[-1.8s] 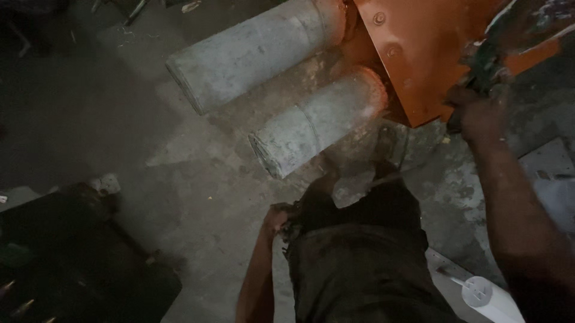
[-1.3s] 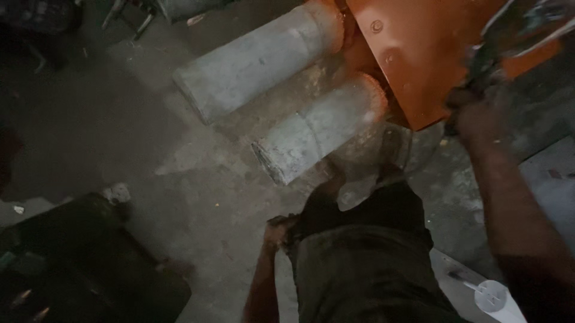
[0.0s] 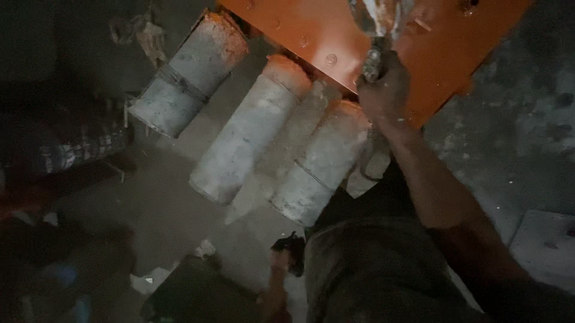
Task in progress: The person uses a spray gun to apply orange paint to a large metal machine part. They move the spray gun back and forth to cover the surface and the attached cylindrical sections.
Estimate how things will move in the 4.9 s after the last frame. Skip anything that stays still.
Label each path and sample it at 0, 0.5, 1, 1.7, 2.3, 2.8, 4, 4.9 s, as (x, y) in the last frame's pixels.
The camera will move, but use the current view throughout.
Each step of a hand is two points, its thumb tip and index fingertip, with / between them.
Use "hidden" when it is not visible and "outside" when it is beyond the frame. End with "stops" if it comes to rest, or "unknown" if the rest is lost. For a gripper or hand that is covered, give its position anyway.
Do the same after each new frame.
paint spray gun with metal cup: (377, 34) (375, 34) (358, 19) (369, 4) (420, 21) (437, 6) outside outside
thin air hose: (367, 157) (360, 163) (353, 145) (356, 133) (377, 154) (413, 141) (409, 146) (469, 150)
dark rag: (292, 251) (281, 252) (283, 254) (280, 249) (286, 248) (310, 211) hidden hidden
left hand: (286, 240)/(287, 245) (278, 238)/(283, 235) (283, 240)/(283, 239) (282, 233)/(286, 232) (285, 237)/(286, 231) (315, 231)/(316, 205) (363, 211)/(358, 212) (400, 211)/(395, 205)
right hand: (363, 71)/(375, 71) (359, 59)/(367, 55) (347, 36)/(356, 31) (356, 28)/(369, 25) (397, 34)/(402, 22) (448, 17)/(429, 19) outside (467, 11)/outside

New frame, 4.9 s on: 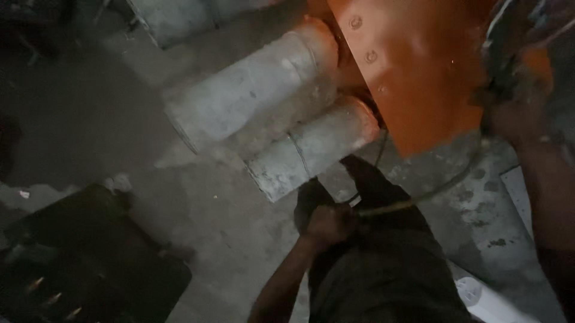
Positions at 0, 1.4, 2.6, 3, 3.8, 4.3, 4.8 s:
paint spray gun with metal cup: (508, 54) (481, 41) (467, 52) (471, 57) (502, 101) (502, 101) (493, 110)
thin air hose: (431, 193) (431, 198) (439, 204) (440, 207) (447, 232) stops
left hand: (354, 220)/(351, 213) (361, 221)/(359, 211) (364, 223)/(357, 214) (365, 222)/(360, 212) (365, 224)/(360, 213) (363, 218)/(360, 212) (366, 219)/(362, 213)
right hand: (486, 82)/(481, 65) (457, 98)/(461, 90) (452, 112)/(457, 106) (459, 106)/(462, 95) (479, 150)/(475, 149) (474, 156)/(480, 152) (470, 161)/(469, 153)

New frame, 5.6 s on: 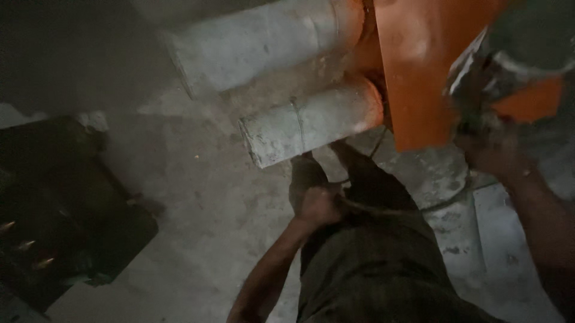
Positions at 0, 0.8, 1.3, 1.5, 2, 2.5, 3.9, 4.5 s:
paint spray gun with metal cup: (485, 85) (478, 137) (475, 51) (486, 45) (506, 38) (519, 36) (545, 35) (540, 32)
thin air hose: (415, 211) (419, 240) (417, 190) (414, 186) (417, 183) (419, 178) (426, 179) (429, 170)
left hand: (342, 203)/(341, 195) (348, 211)/(348, 201) (348, 201)/(342, 189) (347, 199)/(342, 191) (350, 197)/(343, 188) (350, 194)/(344, 187) stops
right hand: (454, 134)/(458, 127) (452, 177)/(452, 176) (453, 97)/(457, 91) (459, 85)/(461, 77) (473, 82)/(480, 79) (478, 75)/(482, 73) (482, 99)/(502, 78) (498, 94)/(507, 81)

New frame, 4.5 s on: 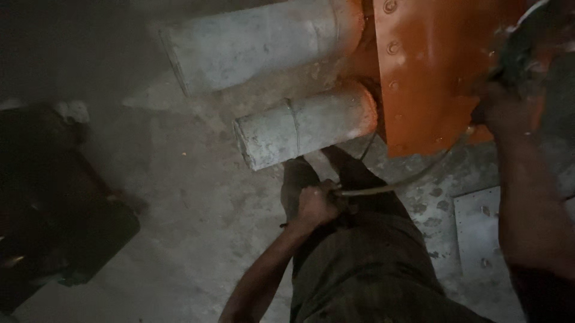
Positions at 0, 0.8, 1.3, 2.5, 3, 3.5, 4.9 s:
paint spray gun with metal cup: (521, 52) (501, 66) (492, 60) (477, 50) (464, 64) (512, 44) (518, 23)
thin air hose: (415, 178) (406, 189) (395, 185) (370, 176) (355, 178) (371, 163) (394, 147)
left hand: (341, 197)/(336, 188) (338, 202)/(329, 190) (330, 202)/(323, 189) (307, 190)/(300, 181) (287, 189)/(280, 177) (298, 184)/(292, 172) (323, 179)/(313, 167)
right hand: (481, 108)/(490, 96) (465, 99)/(471, 93) (472, 89)/(470, 77) (469, 83)/(465, 62) (440, 92)/(441, 77) (486, 73)/(476, 70) (519, 46)/(500, 42)

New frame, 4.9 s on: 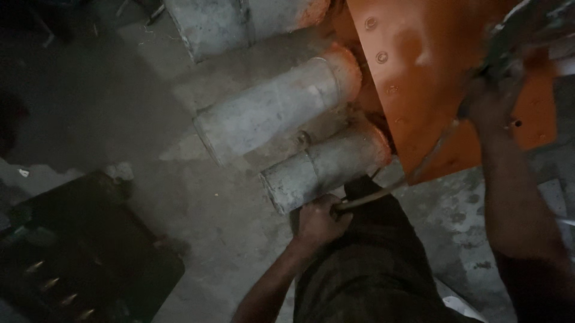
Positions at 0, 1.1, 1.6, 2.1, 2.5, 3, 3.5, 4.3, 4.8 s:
paint spray gun with metal cup: (508, 45) (511, 51) (503, 63) (487, 60) (492, 50) (483, 37) (403, 13) outside outside
thin air hose: (411, 175) (413, 175) (411, 174) (404, 173) (402, 169) (389, 165) (347, 161) (324, 136) (323, 130)
left hand: (349, 215)/(339, 204) (351, 217)/(341, 205) (352, 221)/(342, 208) (346, 223)/(336, 212) (344, 222)/(335, 216) (334, 221)/(323, 211) (306, 220)/(299, 213) (302, 213)/(294, 208) (304, 208)/(296, 204)
right hand: (514, 64)/(495, 64) (518, 73)/(505, 69) (516, 74)/(501, 64) (500, 76)/(490, 66) (506, 64)/(500, 53) (492, 51)/(478, 46) (383, 29)/(401, 30) outside outside

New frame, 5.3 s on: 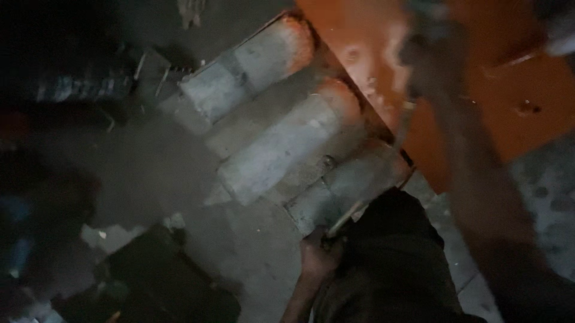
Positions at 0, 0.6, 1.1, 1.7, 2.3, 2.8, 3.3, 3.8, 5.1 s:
paint spray gun with metal cup: (429, 18) (475, 14) outside outside (478, 7) (479, 7) (481, 18) (473, 29) (461, 48)
thin air hose: (388, 170) (440, 166) (445, 153) (468, 155) (452, 159) (446, 166) (446, 178) (444, 186) (431, 198)
left hand: (342, 238)/(334, 231) (379, 234)/(368, 222) (395, 228)/(381, 212) (406, 230)/(394, 213) (392, 230)/(381, 219) (387, 234)/(375, 222) (386, 235)/(374, 226) (382, 236)/(371, 230) (376, 239)/(365, 232)
right hand: (416, 37)/(418, 21) (457, 39)/(470, 16) (453, 21)/outside (474, 18)/outside (499, 11)/(480, 0) (470, 40)/(474, 24) (463, 63)/(463, 45) (461, 82)/(464, 62) (442, 97)/(440, 76)

